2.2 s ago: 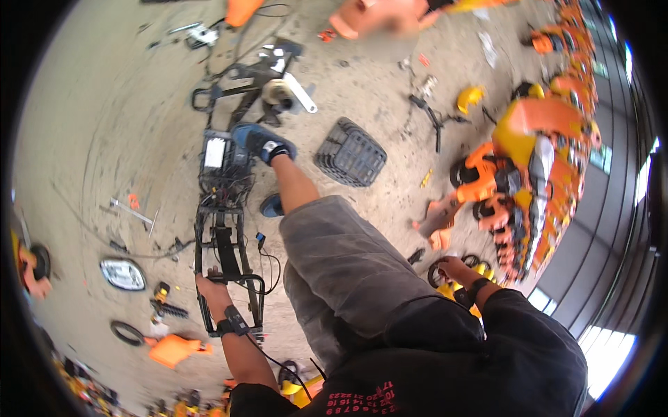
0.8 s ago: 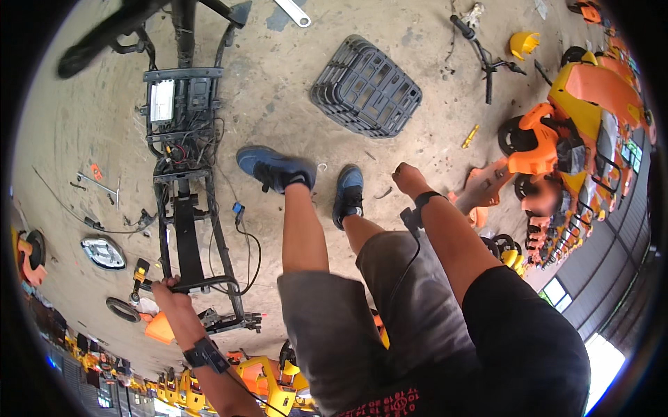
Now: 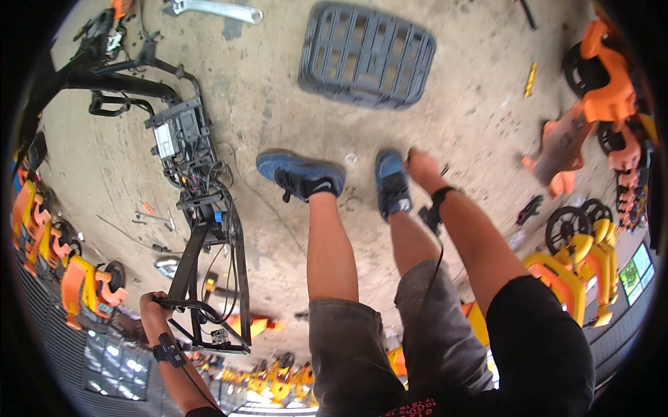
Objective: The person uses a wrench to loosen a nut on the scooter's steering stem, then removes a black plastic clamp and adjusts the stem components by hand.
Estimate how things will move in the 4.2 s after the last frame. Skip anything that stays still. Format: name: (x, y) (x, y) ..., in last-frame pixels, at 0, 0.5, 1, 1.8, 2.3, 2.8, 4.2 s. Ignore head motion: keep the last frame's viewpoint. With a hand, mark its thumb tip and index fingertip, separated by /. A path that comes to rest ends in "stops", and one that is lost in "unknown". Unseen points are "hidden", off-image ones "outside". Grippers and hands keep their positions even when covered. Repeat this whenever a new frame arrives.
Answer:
black scooter frame: (188, 156) (203, 147) (183, 157) (233, 157) (218, 145) (197, 144) (195, 144)
small metal chisel: (407, 160) (474, 132) (218, 23) hidden hidden hidden hidden
left hand: (154, 302)/(157, 302) (177, 260)/(183, 261) (192, 263)/(210, 264) (226, 298)/(240, 301) (200, 283)/(207, 282) (177, 270)/(184, 268) (180, 278)/(185, 277)
right hand: (401, 163)/(406, 158) (471, 141)/(474, 134) (196, 1)/(231, 7) unknown

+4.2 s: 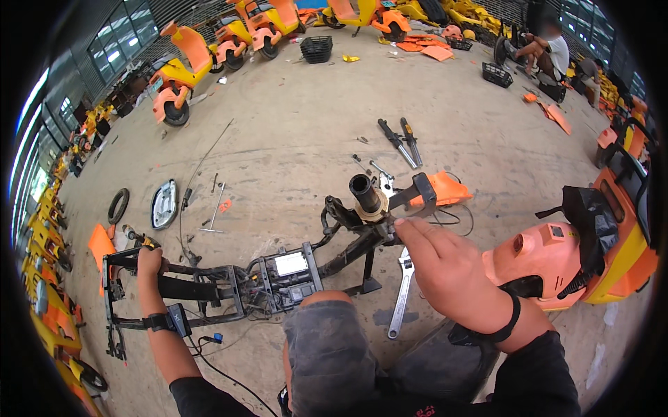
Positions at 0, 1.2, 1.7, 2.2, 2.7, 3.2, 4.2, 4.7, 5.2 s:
left hand: (158, 249)/(160, 257) (160, 289)/(148, 281) (162, 283)/(149, 282) (163, 281)/(158, 287) (164, 281)/(158, 284) (164, 283)/(157, 286) (162, 286)/(156, 289) (164, 280)/(158, 283) (164, 283)/(155, 281)
right hand: (415, 250)/(405, 222) (388, 250)/(385, 220) (386, 228)/(391, 226) (407, 222)/(398, 225) (415, 215)/(413, 219) (406, 236)/(405, 231) (405, 241)/(411, 235) (412, 223)/(414, 221) (391, 235)/(395, 233)

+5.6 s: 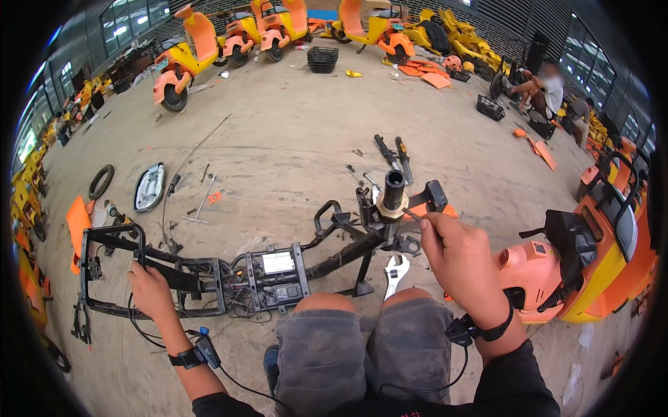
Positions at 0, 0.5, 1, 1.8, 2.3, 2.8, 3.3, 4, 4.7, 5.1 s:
left hand: (146, 266)/(137, 264) (148, 263)/(138, 261) (148, 262)/(139, 259) (147, 262)/(137, 258) (147, 261)/(138, 260) (148, 261)/(140, 262) (184, 265)/(162, 247) (370, 297)/(356, 290) (373, 254)/(353, 226) (373, 257)/(353, 233)

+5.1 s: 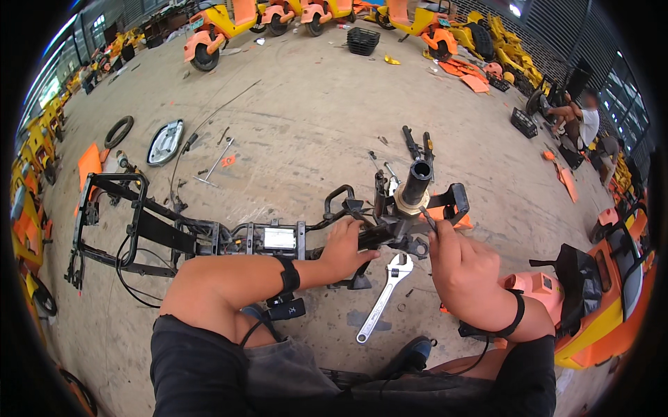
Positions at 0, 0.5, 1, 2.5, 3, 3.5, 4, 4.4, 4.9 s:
small metal chisel: (429, 219) (426, 211) (428, 218) (425, 219) hidden hidden hidden (434, 201) (432, 213)
left hand: (377, 253)/(361, 222) (372, 266)/(356, 273) (370, 267)/(353, 279) (391, 251)/(395, 248) (396, 256)/(398, 244) (383, 258)/(384, 247) (374, 250)/(375, 245) (352, 254)/(349, 250) (352, 301)/(339, 291)
right hand: (434, 238)/(442, 225) (434, 227)/(443, 223) (431, 235)/(437, 221) (427, 236)/(436, 225) (440, 238)/(444, 228) (455, 238)/(454, 228) (459, 216)/(452, 206) (449, 214)/(446, 207) (436, 227)/(443, 217)

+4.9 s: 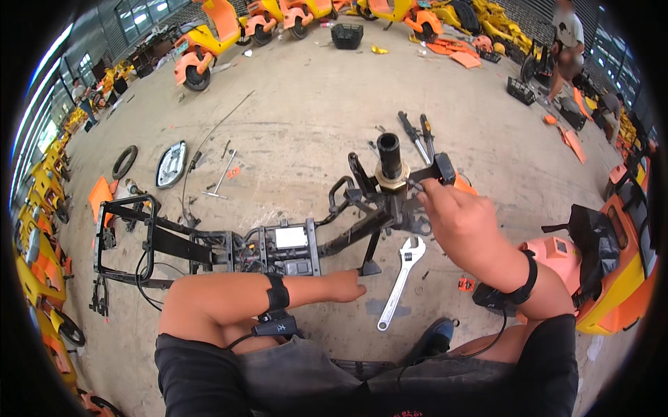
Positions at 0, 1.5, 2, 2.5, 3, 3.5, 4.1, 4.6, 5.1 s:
black scooter frame: (281, 253) (281, 253) (281, 253) (295, 257) (291, 257) (285, 256) (280, 254) stops
small metal chisel: (416, 186) (410, 177) (404, 180) (429, 83) (442, 117) hidden hidden hidden hidden
left hand: (364, 288)/(352, 280) (369, 268)/(366, 267) (397, 276)/(408, 269) (390, 158)/(394, 130) (372, 175)/(373, 153) (368, 175)/(372, 156) (368, 177)/(380, 142) (363, 178)/(377, 142) (360, 170)/(366, 143)
right hand: (423, 199)/(427, 188) (428, 192)/(428, 182) (419, 197)/(424, 194) (436, 93)/(439, 102) (450, 128)/(446, 127) (482, 166)/(478, 165) (482, 169)/(478, 168) (477, 171)/(474, 168) (475, 171)/(475, 171)

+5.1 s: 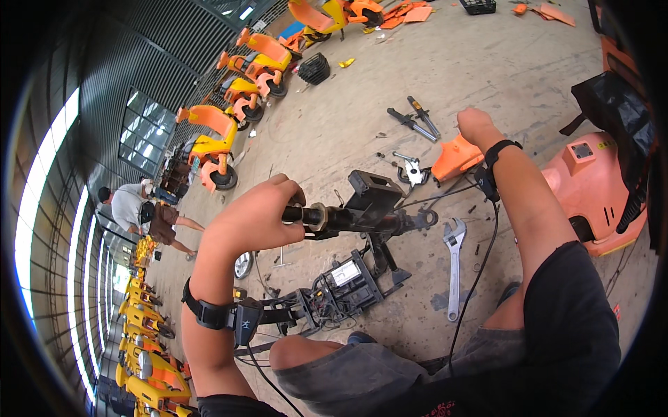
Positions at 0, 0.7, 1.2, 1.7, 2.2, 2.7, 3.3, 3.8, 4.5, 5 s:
small metal chisel: hidden hidden hidden hidden hidden hidden (457, 184) (442, 292) (412, 294) (412, 294)
thin metal lock washer: (294, 212) (285, 215) (267, 212) (425, 271) (479, 287) (488, 285) (500, 283) stops
left hand: (295, 228)/(295, 204) (299, 233)/(297, 203) (270, 226)/(265, 171) (433, 297)/(447, 274) (479, 294)/(478, 283) (497, 288)/(496, 274) (355, 313)/(356, 304) (376, 292)/(376, 288) (375, 256)/(366, 243) (381, 257)/(373, 244)
right hand: (463, 127)/(465, 126) (470, 125)/(467, 124) (470, 125)/(467, 124) (478, 126)/(477, 124) (488, 137)/(492, 135) (468, 155)/(470, 152) (473, 222)/(471, 220) (450, 294)/(455, 284) (340, 229)/(311, 184) (343, 222)/(301, 195)

